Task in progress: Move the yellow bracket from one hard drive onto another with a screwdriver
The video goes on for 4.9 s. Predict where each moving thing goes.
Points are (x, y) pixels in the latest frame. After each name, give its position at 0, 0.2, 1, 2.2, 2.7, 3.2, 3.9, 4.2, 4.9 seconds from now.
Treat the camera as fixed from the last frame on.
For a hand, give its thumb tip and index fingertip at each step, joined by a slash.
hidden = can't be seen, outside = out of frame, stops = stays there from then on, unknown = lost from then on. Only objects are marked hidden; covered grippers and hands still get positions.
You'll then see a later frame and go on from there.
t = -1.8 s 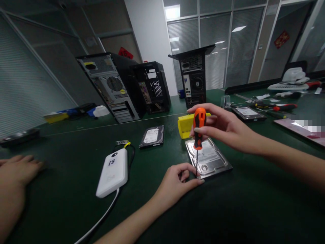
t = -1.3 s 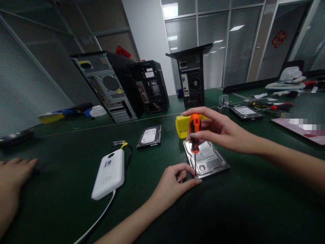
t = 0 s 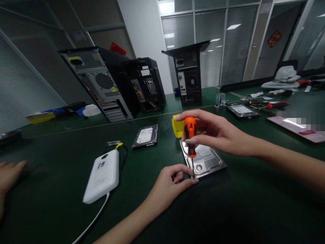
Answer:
orange and black screwdriver: (191, 146) (191, 145) (190, 146) (192, 144) (192, 147) (192, 146) (188, 139) (191, 130) (189, 128)
left hand: (197, 180)/(194, 178) (198, 180)/(194, 178) (198, 180)/(194, 177) (198, 180)/(194, 178) (197, 180)/(195, 178) (197, 179)/(193, 177) (195, 174)/(191, 168) (196, 167)/(192, 163) (195, 162)/(192, 159)
right hand: (195, 146)/(176, 120) (195, 145)/(177, 120) (193, 146)/(176, 118) (192, 145)/(180, 121) (190, 151)/(180, 125) (190, 147)/(180, 122) (185, 140)/(177, 118) (187, 130)/(182, 112) (187, 130)/(185, 124)

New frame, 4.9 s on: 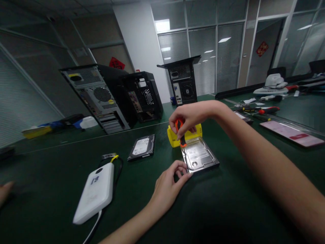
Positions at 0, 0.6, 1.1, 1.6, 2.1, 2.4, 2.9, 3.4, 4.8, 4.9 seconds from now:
orange and black screwdriver: (182, 139) (186, 142) (186, 141) (184, 137) (190, 135) (186, 136) (190, 136) (186, 135) (183, 131) (183, 132)
left hand: (192, 172)/(188, 170) (193, 174)/(190, 172) (193, 174)/(190, 171) (193, 174)/(190, 172) (194, 177)/(190, 172) (195, 180)/(188, 170) (190, 179)/(188, 178) (191, 166)/(189, 167) (190, 169)/(185, 161) (191, 169)/(184, 156)
right hand: (180, 141)/(179, 135) (188, 143)/(181, 142) (188, 141)/(180, 140) (188, 137)/(177, 135) (192, 132)/(180, 128) (188, 136)/(175, 133) (190, 137)/(177, 129) (185, 138)/(173, 127) (179, 132)/(170, 124) (179, 133)/(171, 126)

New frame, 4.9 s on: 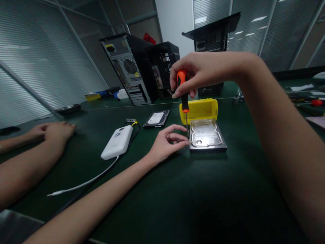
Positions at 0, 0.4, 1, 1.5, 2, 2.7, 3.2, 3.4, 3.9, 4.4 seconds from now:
orange and black screwdriver: (185, 102) (185, 102) (185, 104) (184, 109) (184, 111) (183, 114) stops
left hand: (190, 144)/(186, 132) (189, 145)/(188, 130) (191, 146)/(189, 131) (190, 147)/(188, 127) (191, 148)/(189, 129) (192, 149)/(191, 131) stops
right hand: (178, 99)/(173, 93) (177, 101)/(173, 96) (178, 102)/(173, 96) (178, 108)/(173, 101) (178, 111)/(175, 106) (176, 114)/(174, 109) (174, 115)/(176, 109) (174, 116)/(177, 109) (174, 119)/(176, 112) (174, 114)/(176, 110)

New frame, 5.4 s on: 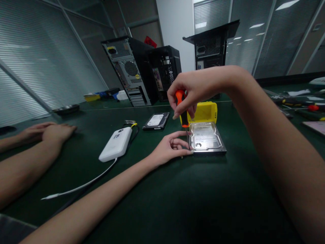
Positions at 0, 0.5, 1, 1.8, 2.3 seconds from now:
right hand: (176, 120)/(176, 115) (177, 121)/(177, 115) (174, 119)/(172, 116) (172, 117)/(168, 114) (170, 119)/(169, 116)

